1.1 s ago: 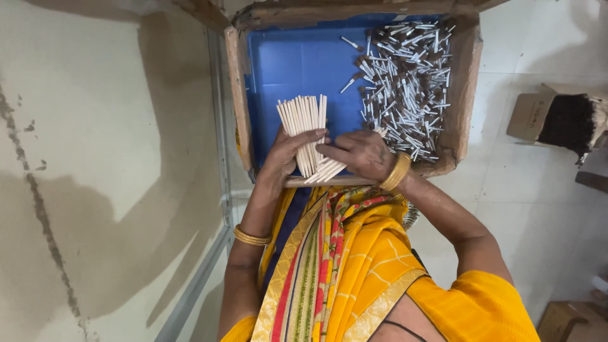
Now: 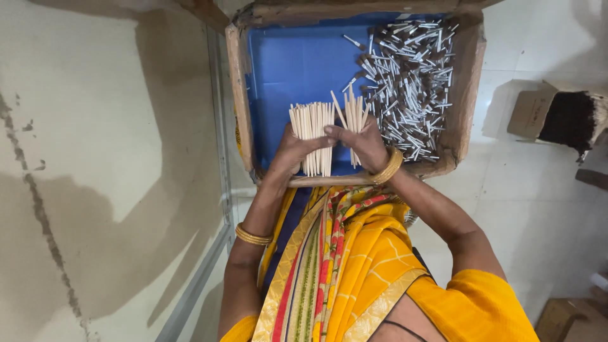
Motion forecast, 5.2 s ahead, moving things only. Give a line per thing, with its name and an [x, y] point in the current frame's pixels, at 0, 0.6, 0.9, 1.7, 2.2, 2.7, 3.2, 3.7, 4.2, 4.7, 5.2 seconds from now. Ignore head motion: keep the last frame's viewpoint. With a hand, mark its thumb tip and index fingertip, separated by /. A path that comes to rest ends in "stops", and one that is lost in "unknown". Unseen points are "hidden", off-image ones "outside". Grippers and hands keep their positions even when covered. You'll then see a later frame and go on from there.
bundle of wooden sticks: [354, 124] [362, 130] [346, 159] [352, 155] [355, 151] [361, 122] [344, 159] [347, 157] [359, 122] stops
left hand: [332, 140]/[329, 122] [325, 135]/[327, 123] [322, 137]/[323, 125] [325, 135]/[323, 124] [328, 130]/[326, 121] [330, 141]/[330, 130] [320, 141]/[320, 129] [321, 136]/[319, 125] [330, 140]/[328, 130] stops
right hand: [330, 129]/[336, 128] [354, 131]/[349, 131] [336, 168]/[326, 146] [350, 156]/[331, 147] [347, 148]/[336, 144] [345, 128]/[344, 129] [342, 165]/[324, 149] [339, 152]/[330, 147] [341, 124]/[343, 119] [342, 125]/[344, 120] [334, 129]/[339, 126]

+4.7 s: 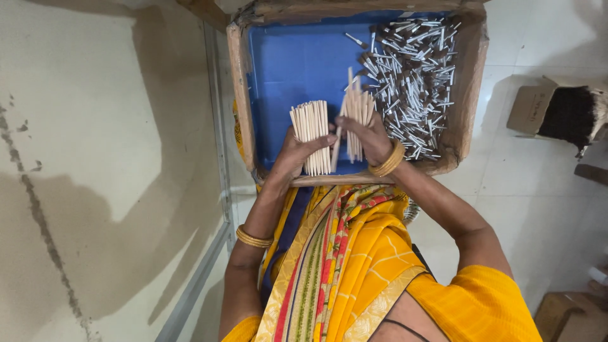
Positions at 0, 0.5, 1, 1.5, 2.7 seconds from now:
bundle of wooden sticks: [356, 120] [355, 121] [361, 129] [352, 159] [348, 163]
right hand: [342, 122]/[344, 118] [334, 127]/[338, 123] [346, 143]/[345, 133] [337, 152]/[337, 140] [336, 171]/[330, 152]

